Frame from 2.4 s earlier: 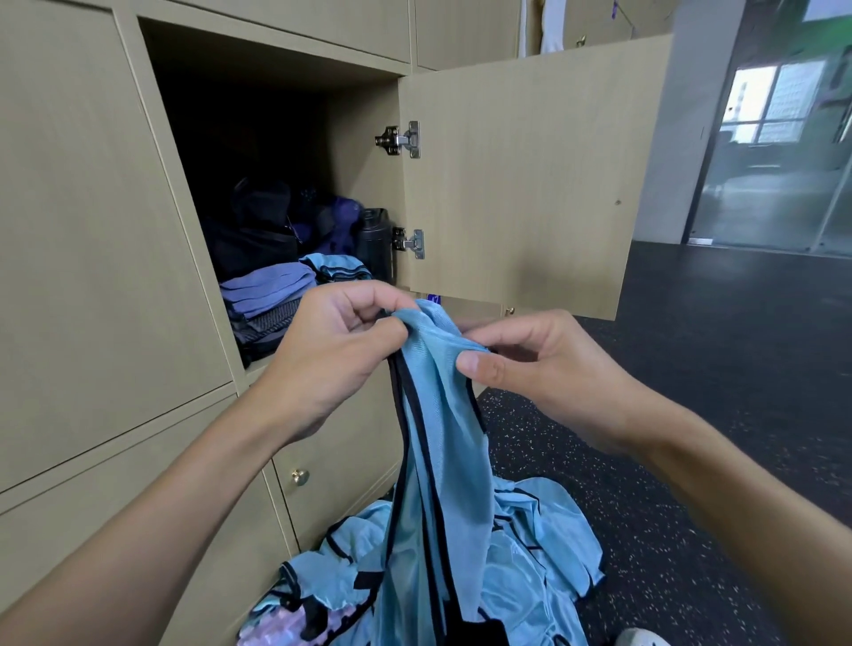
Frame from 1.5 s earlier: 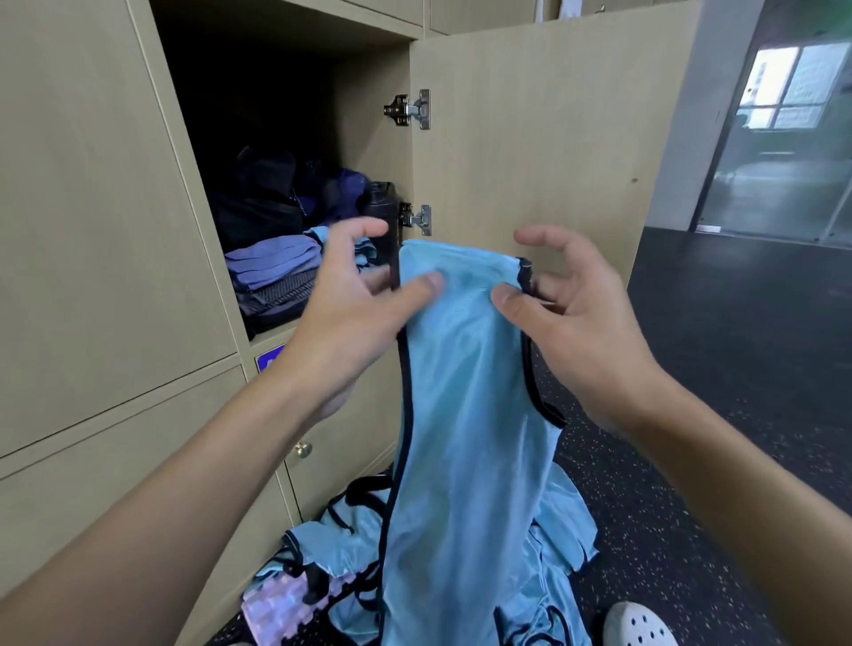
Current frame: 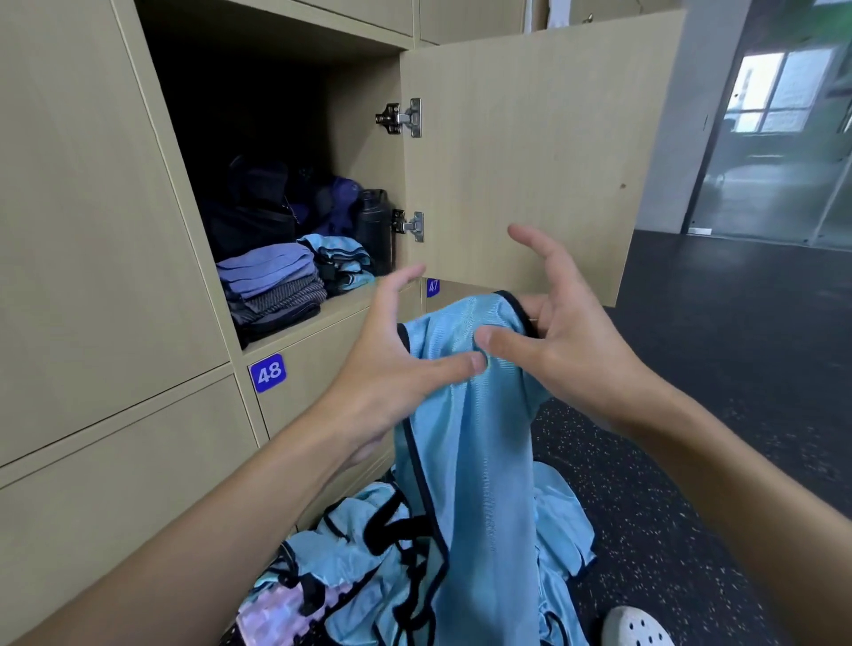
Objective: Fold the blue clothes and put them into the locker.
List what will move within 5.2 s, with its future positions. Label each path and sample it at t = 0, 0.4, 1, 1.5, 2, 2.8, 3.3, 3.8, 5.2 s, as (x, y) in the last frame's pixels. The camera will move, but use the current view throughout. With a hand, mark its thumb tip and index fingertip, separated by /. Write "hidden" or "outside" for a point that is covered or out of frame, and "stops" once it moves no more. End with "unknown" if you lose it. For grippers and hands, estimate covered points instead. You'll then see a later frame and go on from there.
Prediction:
light blue vest with black trim: (473, 459) (475, 426) (464, 439) (461, 431) (448, 432) (484, 439) (459, 446) (497, 448) (462, 424)
left hand: (495, 357)/(436, 251) (441, 304)/(390, 220) (427, 310)/(371, 241) (437, 305)/(375, 239) (423, 302)/(362, 223) (462, 352)/(388, 251) (417, 306)/(348, 233) (483, 376)/(410, 288) (424, 325)/(423, 324)
right hand: (478, 328)/(506, 225) (492, 319)/(531, 236) (477, 339)/(534, 231) (504, 287)/(566, 228) (450, 356)/(499, 239) (506, 308)/(535, 236) (456, 348)/(515, 230) (487, 311)/(537, 220) (483, 335)/(484, 312)

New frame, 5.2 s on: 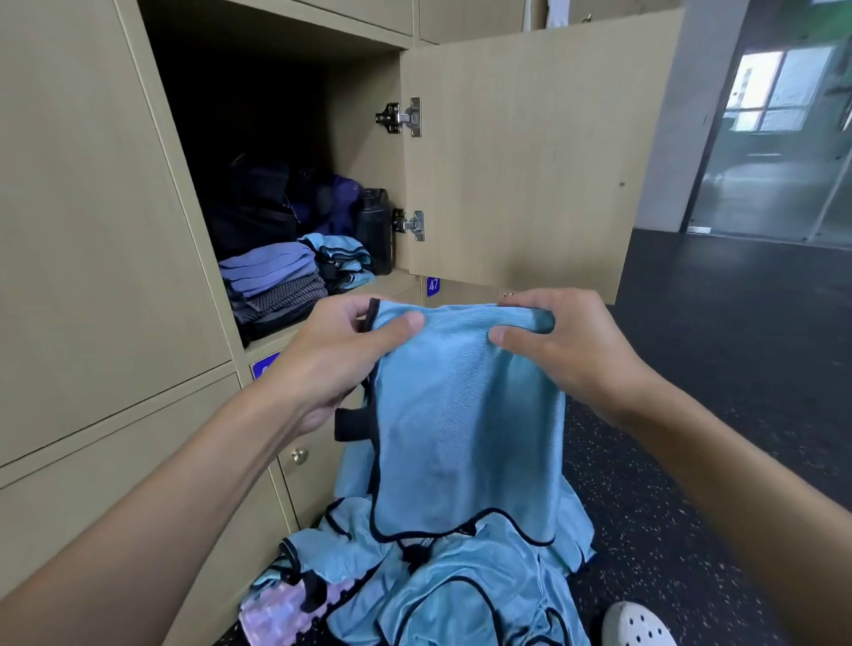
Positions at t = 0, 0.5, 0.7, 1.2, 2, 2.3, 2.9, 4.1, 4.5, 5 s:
light blue vest with black trim: (463, 420) (466, 433) (472, 433) (473, 469) (454, 441) (470, 454) (439, 377) (398, 274) (358, 246) (332, 233)
left hand: (425, 322)/(425, 321) (426, 348)/(397, 359) (425, 349)/(405, 367) (478, 332)/(462, 340) (432, 293)/(392, 256) (485, 406)/(469, 296) (437, 324)/(403, 275) (398, 266)/(387, 248) (353, 244)/(345, 218) (320, 231)/(313, 220)
right hand: (484, 332)/(485, 310) (490, 343)/(504, 347) (488, 341)/(505, 350) (463, 322)/(452, 341) (438, 368)/(438, 302) (447, 350)/(448, 299) (441, 403)/(460, 249) (406, 238)/(400, 238) (364, 218)/(363, 220) (341, 212)/(355, 206)

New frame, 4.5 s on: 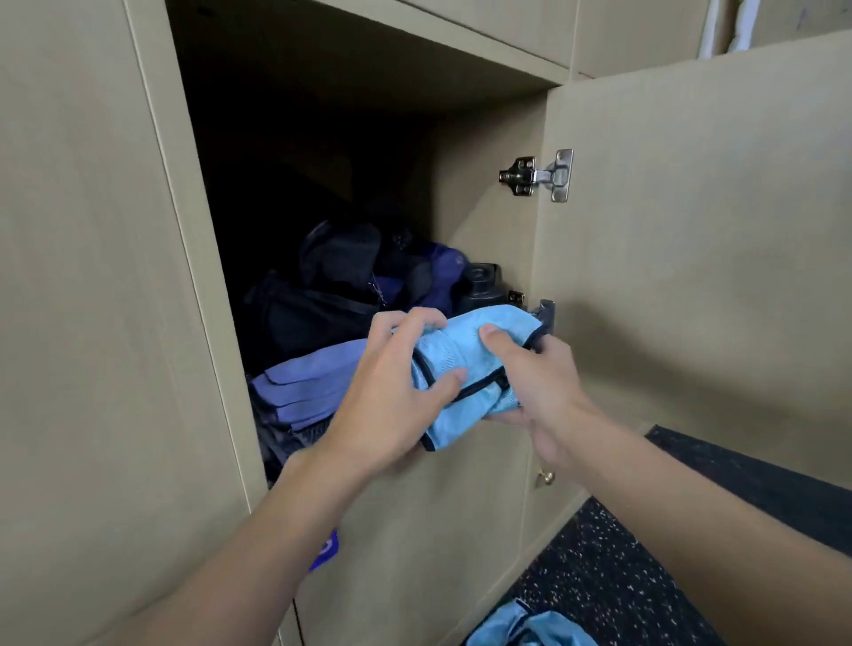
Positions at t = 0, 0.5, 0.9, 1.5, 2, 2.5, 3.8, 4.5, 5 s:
light blue vest with black trim: (469, 370) (420, 336) (408, 338) (407, 341) (407, 348) (409, 344) (417, 310) stops
left hand: (464, 374)/(456, 331) (411, 326)/(402, 306) (407, 331)/(392, 302) (413, 354)/(400, 331) (415, 360)/(401, 337) (416, 358)/(403, 324) outside outside outside
right hand: (483, 328)/(480, 328) (441, 298)/(460, 290) (418, 330)/(430, 302) (414, 349)/(418, 310) (414, 360)/(415, 323) (416, 360)/(422, 324) outside outside outside

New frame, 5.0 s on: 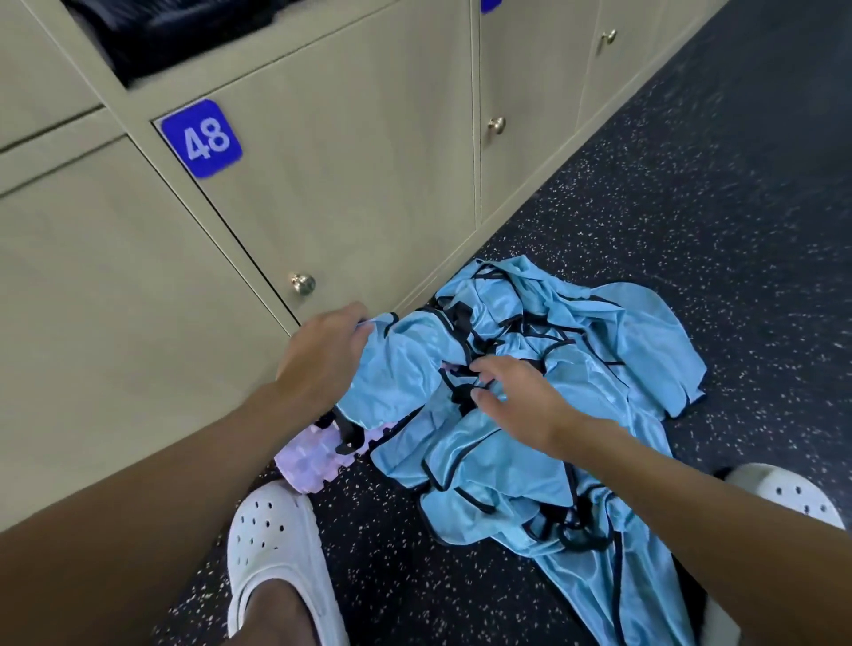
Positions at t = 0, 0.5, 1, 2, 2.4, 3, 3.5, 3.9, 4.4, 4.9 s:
light blue vest with black trim: (397, 366) (319, 238) hidden hidden hidden (461, 127) (403, 197) (437, 36) hidden hidden
left hand: (366, 317)/(365, 324) (375, 18)/(387, 51) unknown
right hand: (473, 386)/(467, 362) (385, 85)/(376, 96) unknown

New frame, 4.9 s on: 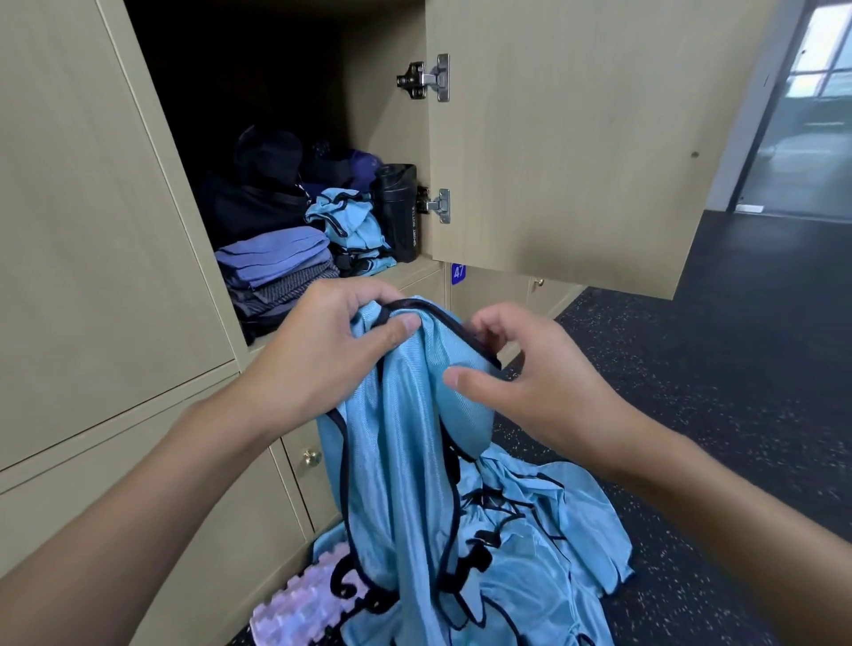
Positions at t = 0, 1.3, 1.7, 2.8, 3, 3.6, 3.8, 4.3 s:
light blue vest with black trim: (406, 459) (400, 493) (408, 465) (449, 464) (456, 462) (450, 449) (448, 452) (465, 415)
left hand: (419, 313)/(420, 328) (431, 365)/(443, 371) (421, 337)/(428, 329) (449, 322)/(442, 317) (435, 327)/(438, 320) (441, 344)/(423, 359) (444, 340)/(427, 338) (406, 289)/(389, 225)
right hand: (444, 369)/(460, 347) (448, 376)/(445, 335) (484, 327)/(497, 346) (452, 354)/(456, 357) (465, 336)/(466, 342) (477, 334)/(478, 337) (481, 329)/(484, 338) (496, 278)/(521, 281)

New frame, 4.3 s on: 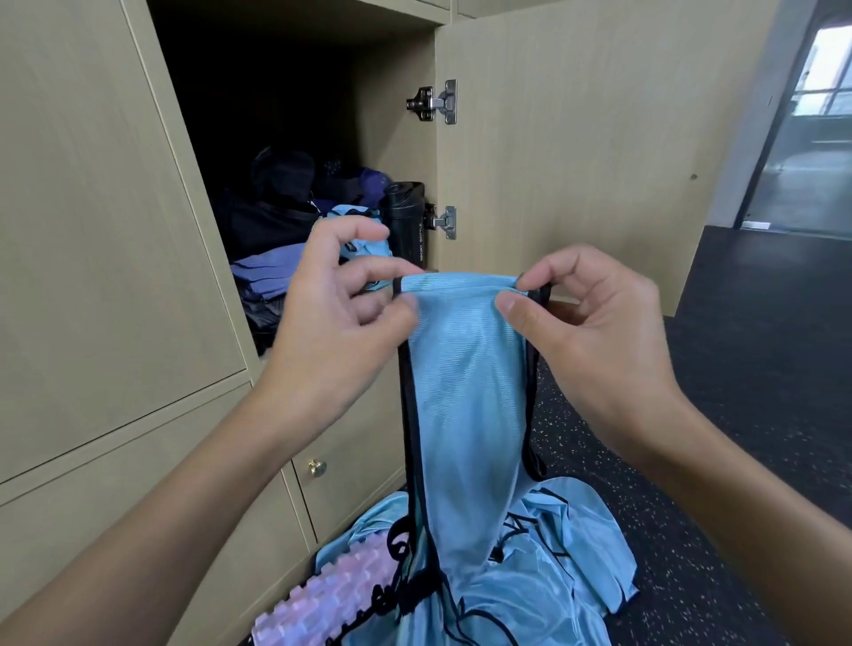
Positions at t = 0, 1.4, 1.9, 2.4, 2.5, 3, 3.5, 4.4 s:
light blue vest with black trim: (466, 426) (494, 478) (467, 460) (461, 418) (459, 419) (495, 442) (467, 450) (510, 486)
left hand: (412, 305)/(398, 246) (491, 379)/(454, 302) (466, 331)/(409, 271) (427, 308)/(371, 248) (432, 305)/(373, 246) (451, 374)/(396, 312) (403, 337)/(363, 285) (444, 455)/(462, 395)
right hand: (497, 297)/(520, 301) (490, 329)/(499, 253) (474, 364)/(487, 276) (503, 312)/(564, 239) (466, 361)/(531, 244) (516, 297)/(579, 210) (489, 351)/(542, 241) (539, 326)/(532, 332)

